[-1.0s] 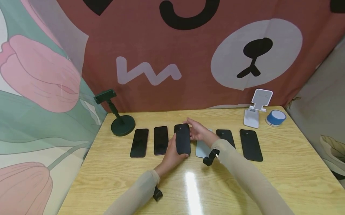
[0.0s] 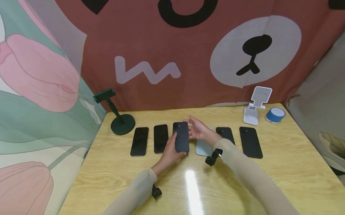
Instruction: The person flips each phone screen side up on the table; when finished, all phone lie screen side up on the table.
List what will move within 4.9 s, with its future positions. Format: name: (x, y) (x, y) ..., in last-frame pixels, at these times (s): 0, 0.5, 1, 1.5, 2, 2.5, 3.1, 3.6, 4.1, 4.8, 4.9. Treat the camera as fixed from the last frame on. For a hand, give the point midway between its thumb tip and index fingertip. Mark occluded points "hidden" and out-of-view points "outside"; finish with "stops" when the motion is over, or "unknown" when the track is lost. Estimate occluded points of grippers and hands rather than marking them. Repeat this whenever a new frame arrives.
black smartphone: (181, 138) (181, 137) (181, 134) (180, 130) (180, 135) (179, 136) stops
left hand: (182, 143) (185, 141) (187, 137) (183, 134) (176, 132) (176, 136) (176, 138) stops

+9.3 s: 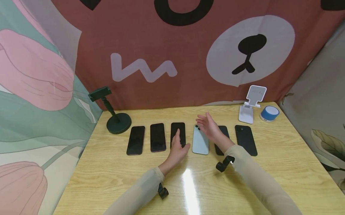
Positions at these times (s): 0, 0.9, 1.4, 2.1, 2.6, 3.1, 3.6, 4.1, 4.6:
left hand: (185, 136) (205, 138) (206, 144) (202, 142) (203, 144) (203, 144) (203, 144) (201, 142) (200, 141)

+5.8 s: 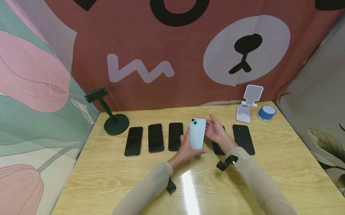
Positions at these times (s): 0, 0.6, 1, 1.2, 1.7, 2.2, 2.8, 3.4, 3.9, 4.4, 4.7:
left hand: (198, 138) (197, 137) (197, 135) (195, 132) (191, 130) (192, 133) (193, 137) stops
right hand: (205, 115) (204, 115) (207, 115) (208, 115) (210, 116) (213, 115) (214, 115) stops

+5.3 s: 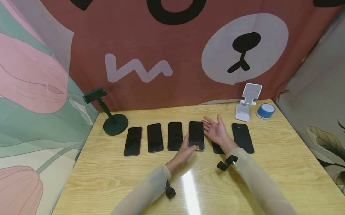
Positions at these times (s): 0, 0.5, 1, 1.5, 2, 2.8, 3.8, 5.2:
dark navy smartphone: (218, 146) (218, 146) (218, 146) (218, 146) (218, 146) (218, 146) (218, 146) (221, 136)
left hand: (195, 139) (195, 140) (195, 140) (195, 139) (194, 140) (197, 134) (223, 138) (221, 142)
right hand: (213, 116) (212, 116) (211, 117) (210, 117) (209, 118) (218, 113) (233, 110) (229, 116)

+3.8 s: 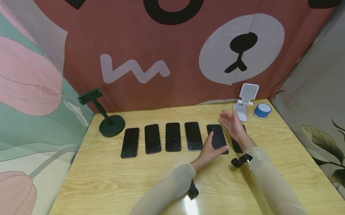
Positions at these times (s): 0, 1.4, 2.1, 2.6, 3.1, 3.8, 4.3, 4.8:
right hand: (230, 110) (226, 117) (225, 113) (226, 117) (225, 117) (229, 116) stops

